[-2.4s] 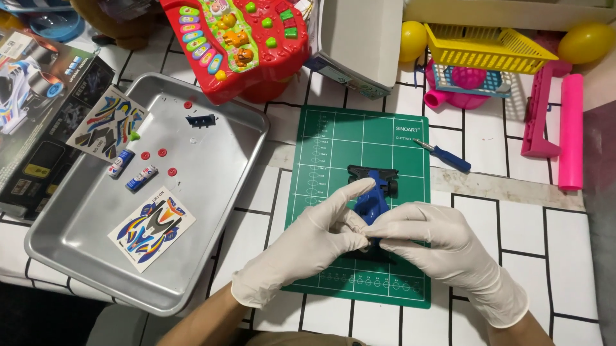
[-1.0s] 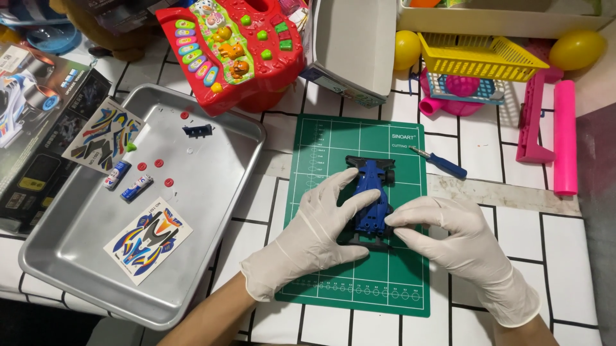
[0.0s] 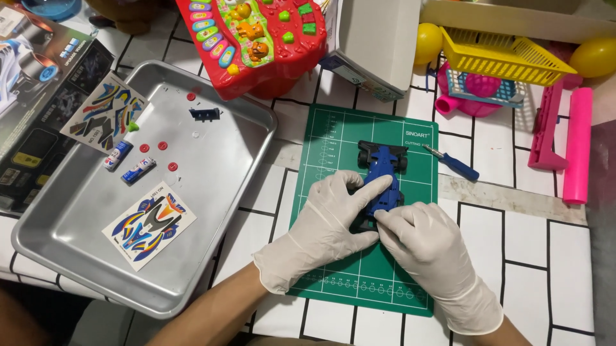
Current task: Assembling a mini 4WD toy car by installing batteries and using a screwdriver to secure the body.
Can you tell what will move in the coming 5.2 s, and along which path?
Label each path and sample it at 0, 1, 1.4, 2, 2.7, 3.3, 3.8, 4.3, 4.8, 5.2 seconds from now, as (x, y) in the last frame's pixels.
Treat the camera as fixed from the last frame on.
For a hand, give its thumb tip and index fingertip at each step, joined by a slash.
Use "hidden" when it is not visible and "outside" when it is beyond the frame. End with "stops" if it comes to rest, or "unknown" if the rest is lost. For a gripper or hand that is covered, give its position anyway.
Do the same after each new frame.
blue rear spoiler piece: (205, 113) (205, 113) (205, 113) (205, 113) (205, 113) (205, 113) (205, 113) (205, 113) (209, 119) (328, 186)
left hand: (376, 231)/(388, 178) (370, 231)/(388, 170) (371, 233)/(387, 171) (371, 233)/(388, 171) (372, 233)/(387, 170) (377, 236)/(382, 167) (321, 202)/(324, 158) (194, 127)/(196, 99) (200, 123)/(200, 116) (313, 201)/(324, 171)
right hand: (382, 217)/(381, 215) (381, 217)/(386, 224) (390, 214)/(391, 219) (390, 214)/(390, 221) (398, 210)/(395, 213) (413, 200)/(411, 197) (417, 200)/(414, 179) (416, 207)/(436, 166) (423, 203)/(443, 165) (426, 208)/(441, 171)

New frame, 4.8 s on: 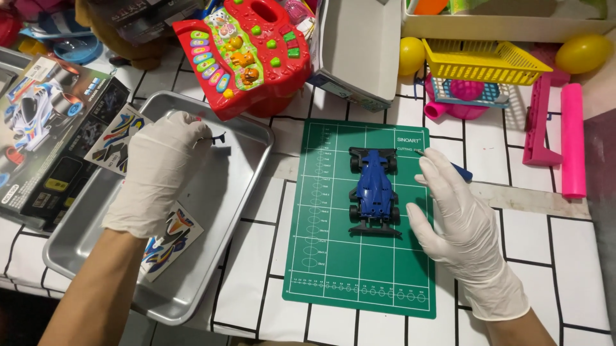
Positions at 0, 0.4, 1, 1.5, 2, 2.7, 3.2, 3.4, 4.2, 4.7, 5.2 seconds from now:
blue rear spoiler piece: (212, 138) (313, 188) (380, 198) (384, 204) (381, 204) stops
left hand: (205, 143)/(204, 136) (304, 204)/(309, 176) (381, 205)/(379, 171) (373, 210)/(382, 189) (368, 214)/(376, 198) (369, 220)/(377, 209) (373, 214)/(377, 210) (372, 211)/(376, 208) (367, 207)/(369, 208) stops
right hand: (411, 202)/(423, 164) (412, 207)/(420, 169) (395, 224)/(393, 194) (390, 218)/(389, 200) (390, 213)/(384, 205) (389, 213)/(384, 209) (388, 211)/(382, 210) (385, 211)/(380, 210) stops

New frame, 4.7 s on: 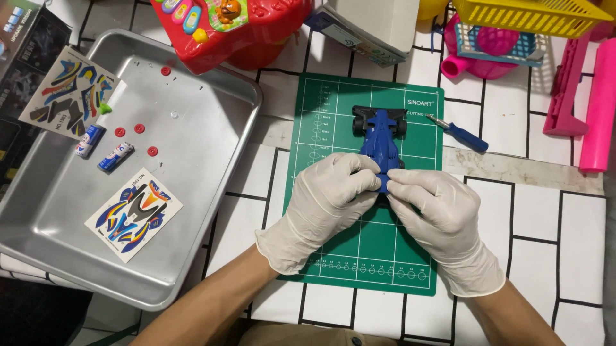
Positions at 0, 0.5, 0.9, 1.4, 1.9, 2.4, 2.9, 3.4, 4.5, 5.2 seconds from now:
small red roller: (152, 151) (152, 151) (152, 151) (152, 151) (152, 151) (152, 151) hidden hidden (350, 201) (351, 202)
left hand: (375, 183)/(371, 187) (375, 184)/(371, 190) (374, 184)/(369, 190) (379, 193)/(382, 164) (377, 202)/(377, 166) (153, 153)/(157, 137) (157, 157)/(159, 147) (330, 207)/(335, 182) (350, 208)/(358, 188) (351, 210)/(359, 191)
right hand: (391, 182)/(387, 186) (391, 184)/(386, 186) (391, 184)/(388, 186) (390, 192)/(395, 167) (395, 190)/(403, 162) (431, 182)/(450, 150) (435, 181)/(446, 157) (445, 180)/(454, 156) (442, 178)/(441, 165) (439, 179)/(435, 167)

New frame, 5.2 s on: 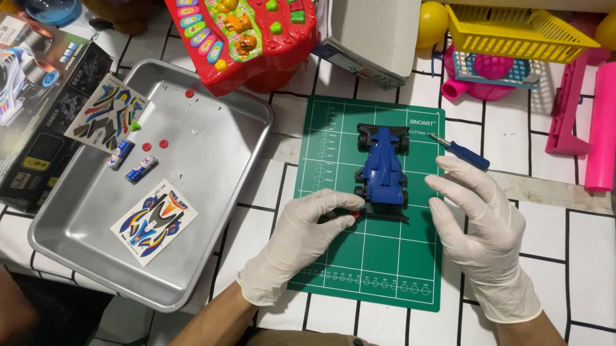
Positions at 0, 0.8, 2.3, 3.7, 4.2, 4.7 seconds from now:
left hand: (354, 222)/(362, 203) (353, 219)/(360, 206) (354, 215)/(358, 202) (356, 217)/(357, 208) (317, 202)/(315, 183) (151, 155)/(139, 127)
right hand: (436, 193)/(432, 181) (435, 193)/(430, 181) (432, 193)/(428, 182) (415, 203)/(411, 189) (417, 202)/(414, 188) (413, 205)/(409, 192)

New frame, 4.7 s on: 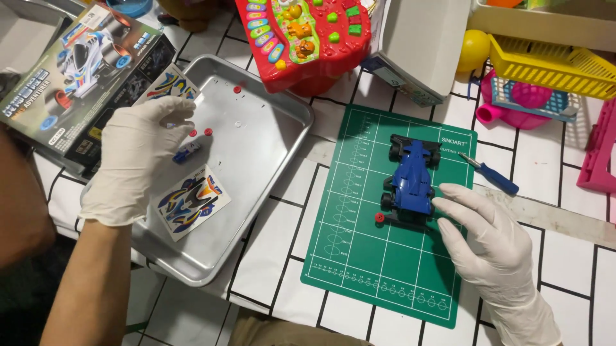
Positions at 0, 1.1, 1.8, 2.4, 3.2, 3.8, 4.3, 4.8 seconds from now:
small red roller: (208, 132) (385, 228) (407, 239) (438, 232) stops
left hand: (203, 139)/(197, 112) (379, 231)/(393, 185) (404, 239)/(423, 199) (383, 212)/(382, 199) (381, 217)/(376, 206) (384, 219)/(377, 208) (384, 219)/(379, 207) (303, 175)/(306, 159)
right hand: (441, 216)/(440, 203) (421, 234)/(450, 204) (409, 236)/(416, 220) (437, 238)/(444, 224) (431, 236)/(439, 224) (431, 237)/(441, 223) (432, 243)/(451, 224) (455, 220)/(461, 208)

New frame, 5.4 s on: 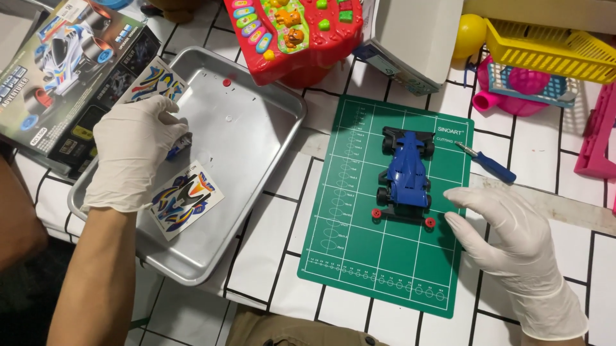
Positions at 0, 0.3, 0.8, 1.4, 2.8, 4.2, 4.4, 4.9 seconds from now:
small red roller: (194, 124) (200, 123) (210, 120) (406, 225) (437, 131) (434, 136) stops
left hand: (183, 126)/(173, 113) (179, 126)/(175, 119) (208, 117)/(201, 100) (400, 216)/(402, 205) (411, 234)/(416, 187) (405, 226)/(417, 191) (390, 222)/(391, 190) (222, 94)/(231, 74)
right hand: (450, 211)/(455, 196) (452, 210)/(458, 195) (446, 211)/(452, 196) (407, 229)/(431, 217) (437, 134)/(449, 117) (445, 140)/(442, 122) (449, 140)/(446, 121) (459, 134)/(453, 122)

